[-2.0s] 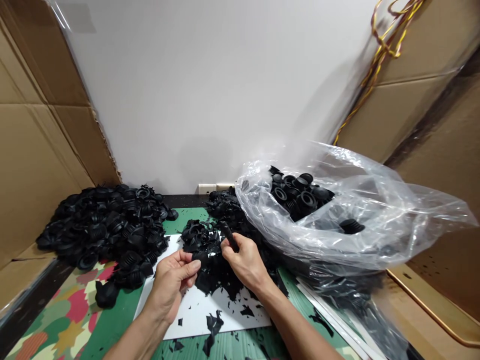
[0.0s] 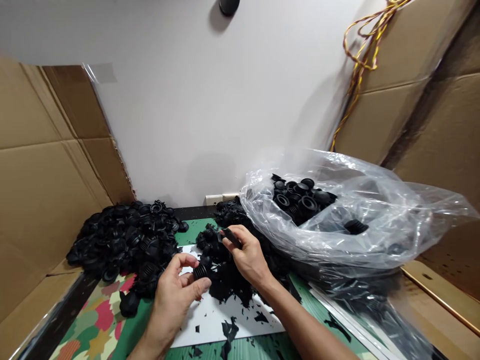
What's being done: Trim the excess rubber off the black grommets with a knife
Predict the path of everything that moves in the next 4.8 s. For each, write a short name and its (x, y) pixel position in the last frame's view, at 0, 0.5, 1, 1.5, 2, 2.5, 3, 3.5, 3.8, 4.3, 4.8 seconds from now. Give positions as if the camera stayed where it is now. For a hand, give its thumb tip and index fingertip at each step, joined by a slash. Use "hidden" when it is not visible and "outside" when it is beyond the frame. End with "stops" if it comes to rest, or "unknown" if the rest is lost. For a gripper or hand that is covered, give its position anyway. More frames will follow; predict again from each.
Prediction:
black-handled trimming knife: (230, 237) (217, 267) (216, 259) (222, 246) (248, 228) (222, 256) (248, 236) (223, 255) (230, 255) (230, 250) (209, 290)
black ribbed rubber grommet: (200, 273) (203, 264) (204, 271) (210, 271) (219, 261) (208, 260) (207, 260) (206, 259) (194, 251) (202, 257) (204, 265)
left hand: (212, 279)/(197, 264) (202, 245)/(202, 262) (218, 271)/(215, 269) (211, 273)/(216, 276) (222, 267)/(221, 255) (218, 262)/(213, 252) (215, 264)/(207, 252) (212, 264)/(206, 250) (193, 248)/(194, 248) (200, 254)/(202, 249) (202, 252)/(201, 257)
right hand: (226, 240)/(221, 238) (208, 266)/(202, 256) (214, 261)/(221, 270) (213, 261)/(218, 265) (238, 230)/(240, 239) (214, 257)/(216, 262) (239, 233)/(238, 238) (211, 257)/(215, 264) (219, 252)/(227, 261) (222, 250)/(223, 257) (212, 291)/(209, 296)

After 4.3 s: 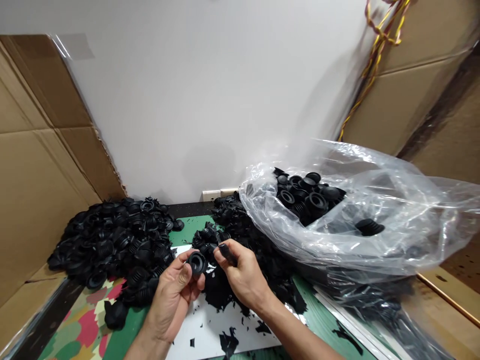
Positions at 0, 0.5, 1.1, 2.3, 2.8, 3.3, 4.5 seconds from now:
black-handled trimming knife: (227, 254) (203, 300) (233, 256) (230, 257) (232, 255) (229, 253) (231, 258)
black ribbed rubber grommet: (196, 264) (198, 272) (190, 267) (193, 272) (197, 271) (199, 266) (200, 274)
left hand: (192, 261)/(195, 253) (195, 259)/(194, 262) (187, 258)/(189, 259) (193, 262)/(194, 260) (192, 260)/(197, 257) (206, 270)/(201, 256) (206, 274)/(206, 266)
right hand: (219, 254)/(219, 263) (207, 301)/(203, 307) (226, 257)/(223, 252) (217, 254)/(215, 261) (215, 254)/(218, 266) (207, 262)/(212, 269) (207, 267)/(216, 276)

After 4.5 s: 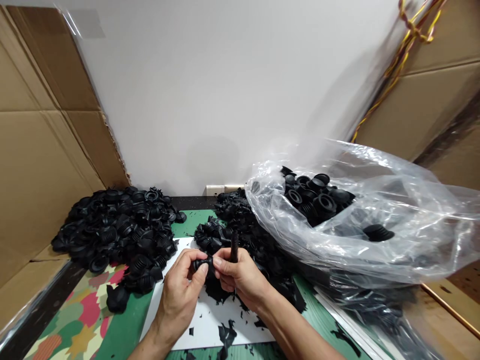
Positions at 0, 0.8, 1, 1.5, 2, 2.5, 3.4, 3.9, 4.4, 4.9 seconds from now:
black-handled trimming knife: (234, 252) (245, 238) (243, 242) (237, 253) (251, 232) (248, 236) (230, 252) (224, 256) (227, 252) (229, 253)
right hand: (211, 258)/(218, 269) (224, 247)/(225, 244) (221, 252)/(223, 249) (216, 258)/(216, 263) (234, 233)/(236, 242) (233, 236)/(233, 244) (214, 258)/(223, 269) (207, 269)/(215, 275) (211, 268)/(218, 273) (213, 267)/(219, 271)

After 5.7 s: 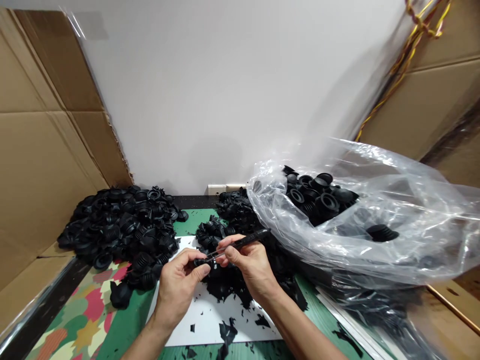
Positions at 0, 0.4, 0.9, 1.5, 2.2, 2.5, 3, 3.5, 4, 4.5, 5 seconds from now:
black-handled trimming knife: (240, 243) (238, 248) (257, 230) (239, 249) (260, 237) (247, 241) (244, 239) (227, 255) (231, 247) (236, 241) (234, 253)
black ribbed rubber grommet: (203, 264) (202, 264) (206, 267) (206, 269) (208, 270) (207, 268) (205, 267) (205, 266) (209, 263) (209, 255) (209, 267)
left hand: (207, 264)/(207, 260) (208, 266)/(207, 263) (211, 270)/(211, 264) (212, 272)/(211, 267) (213, 273)/(211, 269) (211, 271)/(210, 266) (209, 269)/(208, 267) (210, 270)/(208, 264) (211, 270)/(208, 257) (209, 267)/(207, 253) (207, 271)/(206, 260)
right hand: (223, 249)/(222, 246) (217, 255)/(219, 255) (244, 226)/(240, 232) (217, 259)/(218, 259) (237, 235)/(237, 241) (225, 249)/(226, 251) (226, 243)/(229, 253) (216, 272)/(218, 275) (223, 268)/(219, 268) (228, 261)/(226, 264) (226, 269)/(225, 272)

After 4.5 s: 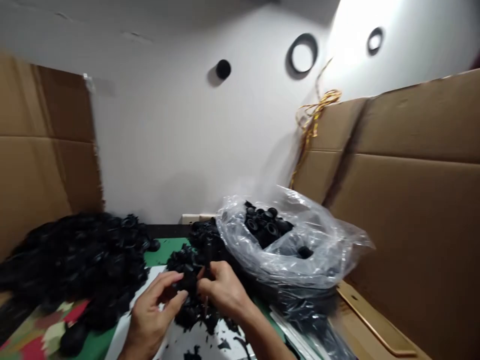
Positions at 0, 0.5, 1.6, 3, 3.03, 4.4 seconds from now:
black-handled trimming knife: (207, 268) (205, 280) (245, 248) (222, 277) (221, 277) (236, 276)
black ribbed rubber grommet: (182, 283) (181, 295) hidden hidden hidden hidden
black ribbed rubber grommet: hidden hidden (178, 264) (187, 284) stops
left hand: (181, 295)/(180, 282) (179, 299)/(179, 288) (175, 264)/(179, 263) (188, 285)/(177, 281) (187, 286)/(177, 281) (185, 285)/(174, 284)
right hand: (199, 288)/(197, 291) (196, 297)/(195, 300) (230, 243)/(226, 245) (200, 281)/(200, 279) (199, 281)/(199, 280) (213, 271)/(212, 270)

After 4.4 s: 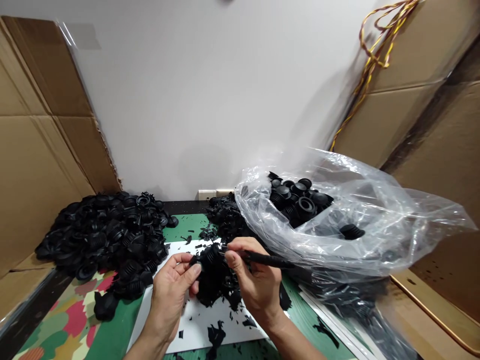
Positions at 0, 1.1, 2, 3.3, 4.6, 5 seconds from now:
black-handled trimming knife: (259, 258) (225, 281) (222, 250) (229, 233) (219, 256) (208, 256)
black ribbed rubber grommet: (205, 261) (205, 269) (194, 264) (242, 352) (197, 265) (199, 271)
left hand: (202, 262)/(191, 259) (210, 275)/(200, 264) (191, 263)/(190, 255) (218, 319)/(228, 319) (207, 269)/(203, 253) (197, 277)/(207, 277)
right hand: (232, 251)/(231, 250) (216, 264)/(209, 270) (213, 259)/(204, 253) (220, 242)/(220, 250) (205, 257)/(203, 264) (208, 257)/(209, 267)

